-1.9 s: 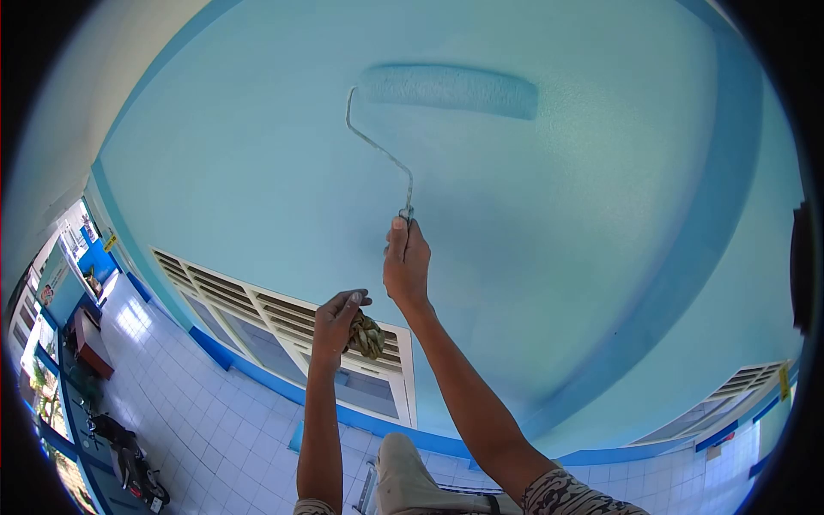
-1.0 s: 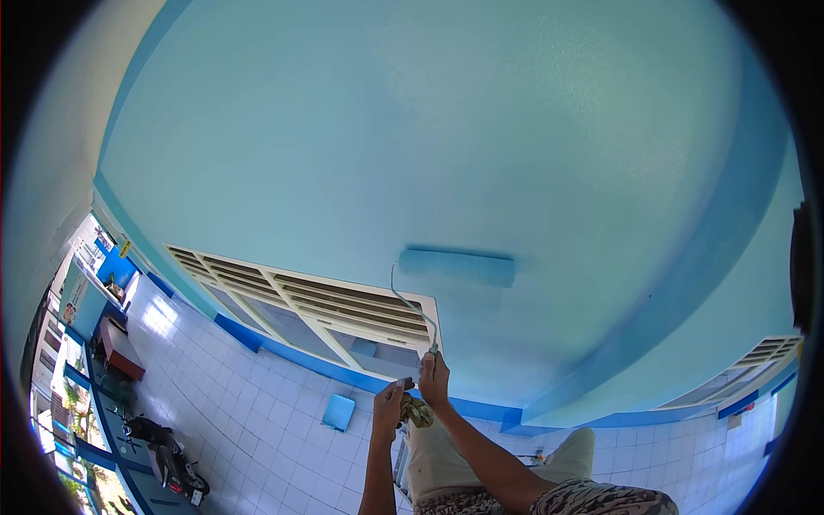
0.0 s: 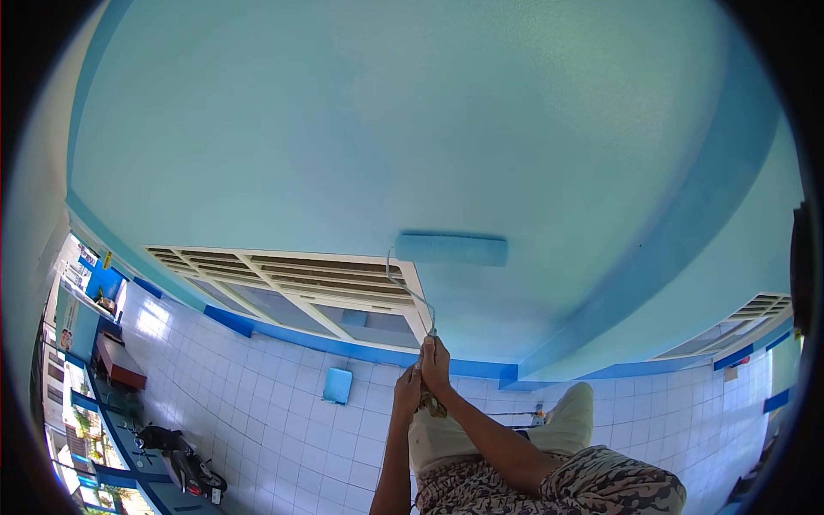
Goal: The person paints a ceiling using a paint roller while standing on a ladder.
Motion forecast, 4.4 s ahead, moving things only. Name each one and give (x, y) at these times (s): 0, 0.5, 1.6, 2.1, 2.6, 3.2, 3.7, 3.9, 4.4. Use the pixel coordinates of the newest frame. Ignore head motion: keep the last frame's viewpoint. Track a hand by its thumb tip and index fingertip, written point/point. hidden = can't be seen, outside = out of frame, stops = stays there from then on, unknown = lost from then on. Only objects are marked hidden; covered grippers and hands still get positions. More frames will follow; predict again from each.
blue paint roller: (451, 250) (452, 285) (519, 295) (514, 330) (462, 330) (460, 307) (459, 308) (457, 317) (452, 268)
crumpled yellowish rag: (434, 406) (424, 419) (416, 404) (443, 406) (434, 446) (443, 438) (447, 424) (453, 421) (441, 431)
left hand: (416, 366)/(422, 363) (410, 387)/(417, 388) (401, 374)/(411, 374) (431, 376)/(439, 376) (421, 420)/(429, 420) (423, 409)/(434, 412) (416, 390)/(436, 393) (426, 389)/(428, 382) (425, 394)/(415, 366)
right hand: (429, 336)/(423, 350) (427, 356)/(422, 370) (497, 409)/(504, 418) (507, 402)/(498, 416) (442, 359)/(439, 368) (440, 348)/(435, 360) (441, 352)/(438, 357) (444, 350)/(442, 356) (435, 354)/(426, 356)

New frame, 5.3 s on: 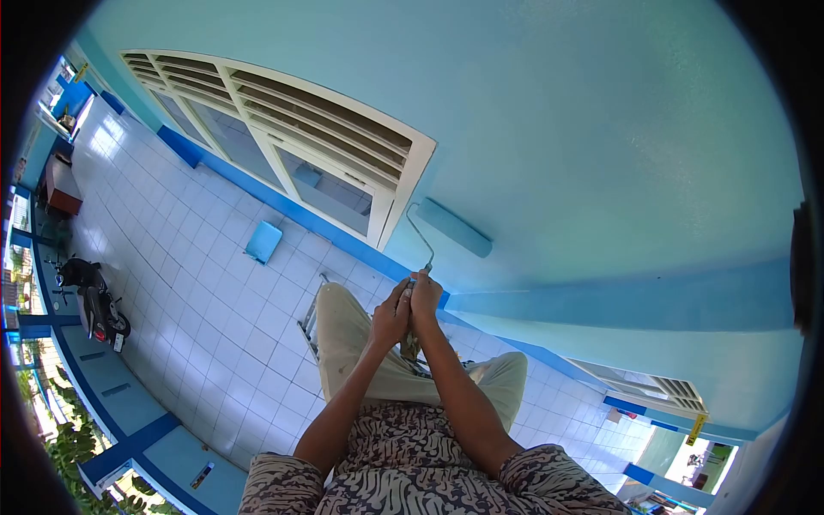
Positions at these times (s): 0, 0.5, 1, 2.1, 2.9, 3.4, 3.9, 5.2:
blue paint roller: (455, 228) (454, 235) (518, 207) (463, 238) (514, 163) (453, 206) (472, 181) (452, 193)
crumpled yellowish rag: (409, 345) (419, 337) (432, 380) (425, 339) (409, 365) (394, 352) (392, 358) (384, 348)
left hand: (406, 291)/(406, 277) (419, 283)/(421, 274) (433, 329)/(440, 304) (419, 286)/(423, 275) (406, 312)/(413, 282) (384, 299)/(392, 282) (381, 304)/(391, 284) (376, 295)/(385, 278)
right hand: (423, 268)/(411, 273) (427, 265)/(419, 276) (463, 291)/(447, 289) (432, 267)/(424, 278) (444, 263)/(432, 253) (412, 266)/(400, 275) (414, 265)/(403, 265) (410, 261)/(396, 264)

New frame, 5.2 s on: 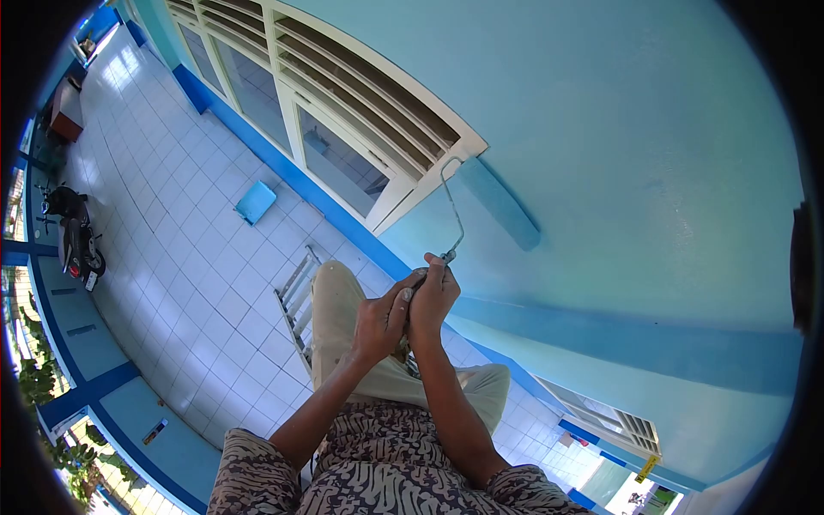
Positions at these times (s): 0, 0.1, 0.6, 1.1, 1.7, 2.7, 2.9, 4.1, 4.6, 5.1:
blue paint roller: (500, 202) (511, 197) (473, 215) (447, 231) (487, 211) (456, 223) (468, 216) (603, 157) (533, 177) (630, 122)
crumpled yellowish rag: (402, 348) (405, 353) (393, 338) (399, 309) (400, 342) (397, 316) (393, 329) (418, 333) (395, 344) hidden
left hand: (404, 291)/(414, 274) (404, 296)/(416, 277) (393, 280)/(403, 268) (402, 257)/(408, 251) (404, 285)/(413, 269) (401, 258)/(407, 250) (398, 269)/(407, 259) (422, 278)/(439, 256) (391, 281)/(407, 261) (411, 239)/(431, 218)
right hand: (439, 261)/(420, 260) (443, 263)/(424, 260) (421, 260)/(405, 264) (416, 247)/(407, 256) (431, 258)/(417, 259) (417, 243)/(404, 251) (421, 249)/(407, 254) (483, 238)/(465, 223) (440, 241)/(419, 247) (484, 198)/(464, 183)

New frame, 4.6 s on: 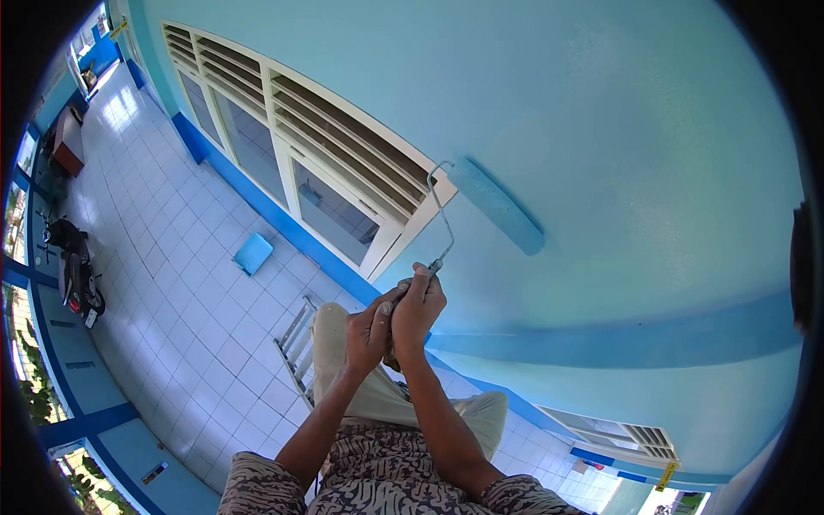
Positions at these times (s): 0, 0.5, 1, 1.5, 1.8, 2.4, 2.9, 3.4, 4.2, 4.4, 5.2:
blue paint roller: (497, 205) (567, 142) (523, 175) (670, 60) hidden hidden (647, 45) (520, 144) (499, 164) (544, 114) hidden
crumpled yellowish rag: (390, 359) hidden hidden hidden (545, 190) (645, 77) hidden hidden hidden (380, 293) (550, 102)
left hand: (383, 304)/(397, 287) (397, 264)/(413, 246) (379, 283)/(392, 268) (464, 174)/(484, 148) (547, 71)/(565, 67) unknown
right hand: (424, 269)/(406, 275) (453, 224)/(437, 215) (422, 253)/(411, 244) (532, 129)/(510, 132) (622, 40)/(592, 57) unknown

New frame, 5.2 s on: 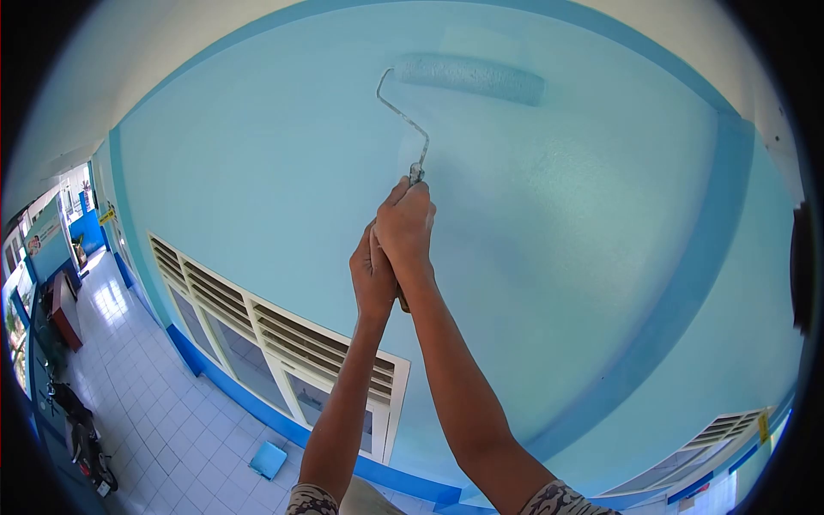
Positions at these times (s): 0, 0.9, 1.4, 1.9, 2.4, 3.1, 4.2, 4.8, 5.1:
blue paint roller: (469, 77) (436, 232) (420, 326) (410, 397) (437, 373) (423, 328) (396, 324) stops
crumpled yellowish rag: (404, 301) hidden hidden (379, 510) (435, 494) (454, 436) stops
left hand: (374, 228)/(389, 218) (364, 366)/(372, 361) (350, 427)/(359, 423) (360, 478)/(370, 470) (425, 456)/(430, 454) (446, 396)/(428, 381) (431, 386)/(418, 373) (442, 393)/(426, 378) (437, 393)/(421, 377)
right hand: (403, 181)/(399, 201) (380, 329)/(381, 341) (367, 399)/(369, 408) (397, 473)/(403, 481) (476, 459)/(478, 457) (478, 399)/(480, 399) (452, 393)/(456, 393) (458, 398)/(462, 397) (451, 399)/(454, 398)

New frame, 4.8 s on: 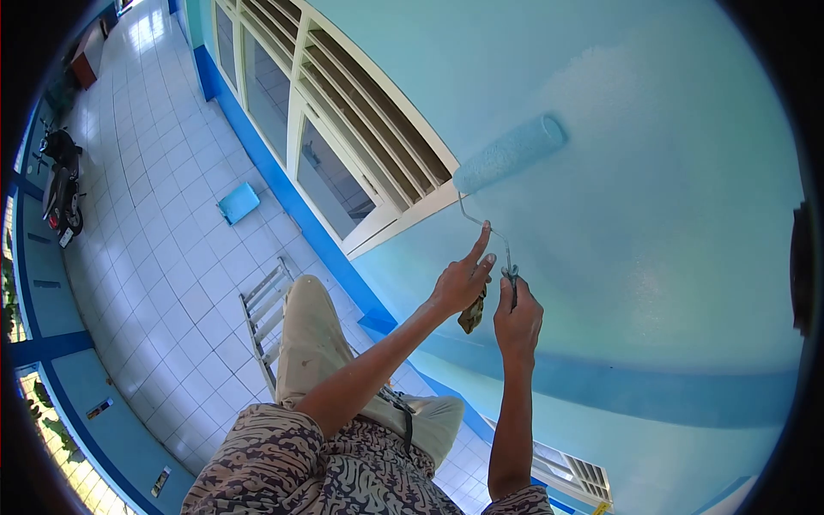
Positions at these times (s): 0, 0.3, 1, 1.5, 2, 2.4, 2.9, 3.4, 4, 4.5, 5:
blue paint roller: (510, 154) (504, 148) (544, 281) (643, 229) (787, 211) hidden hidden hidden hidden hidden hidden
crumpled yellowish rag: (471, 313) (468, 306) (475, 383) (538, 359) (685, 347) (775, 206) (778, 186) (778, 159) (793, 221) hidden (795, 249)
left hand: (492, 258)/(483, 224) (485, 253)/(478, 219) (490, 359)/(484, 335) (555, 305)/(553, 302) (723, 291)/(715, 286) unknown
right hand: (509, 281)/(509, 279) (500, 275)/(500, 273) (481, 397)/(489, 394) (534, 396)/(549, 382) (706, 384)/(738, 368) unknown

